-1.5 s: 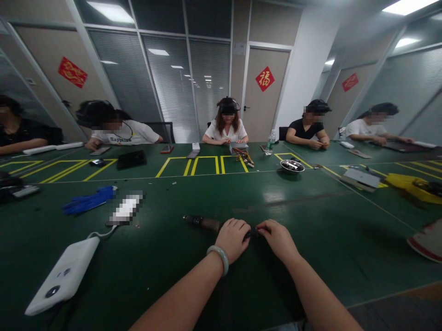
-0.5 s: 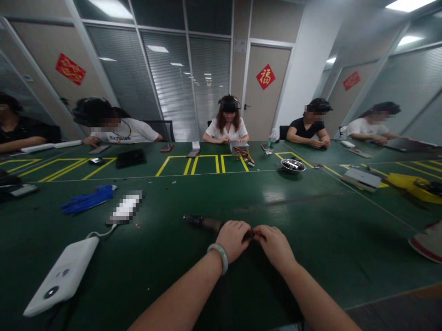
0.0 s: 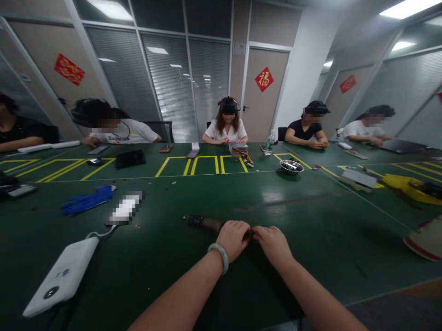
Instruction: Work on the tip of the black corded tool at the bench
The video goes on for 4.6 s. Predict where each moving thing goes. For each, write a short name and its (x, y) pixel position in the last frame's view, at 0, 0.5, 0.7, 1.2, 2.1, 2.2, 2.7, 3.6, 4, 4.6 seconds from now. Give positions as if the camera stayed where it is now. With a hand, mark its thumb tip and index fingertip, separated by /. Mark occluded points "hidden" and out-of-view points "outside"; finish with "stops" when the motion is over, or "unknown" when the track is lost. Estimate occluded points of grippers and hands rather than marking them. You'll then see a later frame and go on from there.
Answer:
right hand: (256, 234)/(253, 234) (258, 234)/(254, 235) (262, 235)/(258, 234) (268, 238)/(265, 235) (262, 239)/(260, 240) (261, 239)/(259, 240) (259, 239)/(259, 240) (258, 239)/(257, 240) (257, 238)/(257, 241) (257, 236)/(255, 237)

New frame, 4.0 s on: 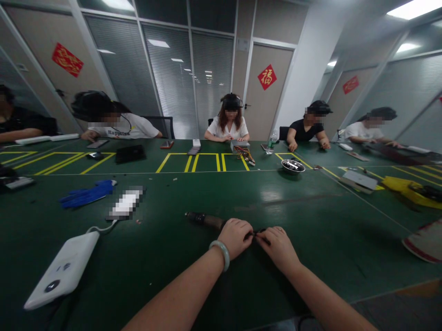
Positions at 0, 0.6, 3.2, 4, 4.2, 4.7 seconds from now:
black corded electric screwdriver: (220, 224) (220, 225) (320, 222) (323, 223) (313, 223) (226, 224)
left hand: (252, 237)/(252, 235) (252, 240)/(255, 228) (245, 245)/(252, 228) (248, 244)/(252, 229) (252, 244)/(254, 226) (241, 239)/(249, 213)
right hand: (259, 237)/(259, 239) (259, 234)/(257, 235) (233, 234)/(227, 223) (341, 223)/(339, 222) (332, 223)/(328, 220) (248, 225)/(240, 217)

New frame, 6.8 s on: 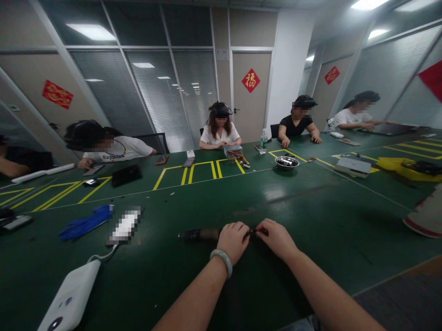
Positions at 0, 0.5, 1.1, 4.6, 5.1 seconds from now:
black corded electric screwdriver: (213, 234) (213, 235) (213, 235) (322, 210) (321, 210)
right hand: (260, 232)/(258, 232) (259, 236)/(258, 236) (258, 235)/(258, 236) (356, 213)/(355, 204) (340, 207)/(340, 210)

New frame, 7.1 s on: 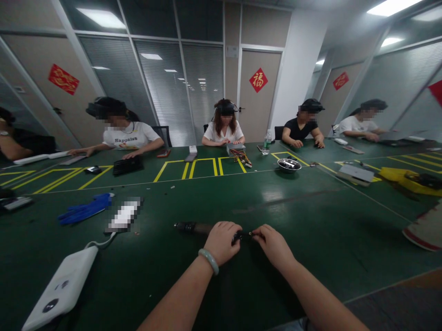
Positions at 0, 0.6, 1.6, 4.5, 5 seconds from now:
black corded electric screwdriver: (208, 230) (210, 230) (209, 230) (326, 218) (326, 218)
right hand: (256, 236)/(253, 235) (254, 237)/(250, 238) (251, 237)/(247, 236) (217, 249)/(207, 235) (339, 214)/(347, 205)

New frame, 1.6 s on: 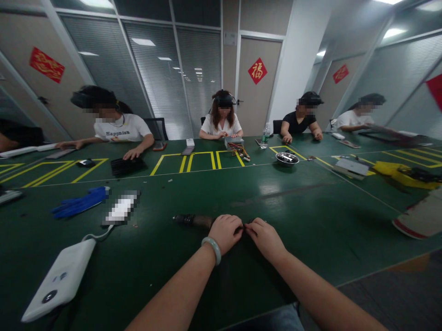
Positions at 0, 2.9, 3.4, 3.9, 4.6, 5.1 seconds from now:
black corded electric screwdriver: (208, 222) (323, 210) (323, 210) (323, 209) (225, 227) (209, 230)
left hand: (241, 230)/(243, 228) (235, 236)/(240, 219) (238, 231)/(240, 218) unknown
right hand: (249, 229)/(245, 227) (216, 240)/(206, 227) (334, 207)/(342, 198) (344, 212)/(341, 208) (249, 218)/(244, 217) (242, 239)/(244, 217)

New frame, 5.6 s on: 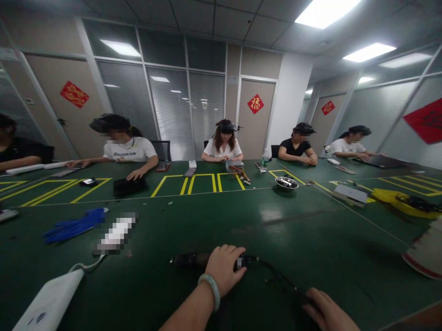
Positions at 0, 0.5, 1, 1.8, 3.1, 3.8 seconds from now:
left hand: (246, 269)/(245, 251) (244, 266)/(244, 250) (239, 259)/(243, 252) stops

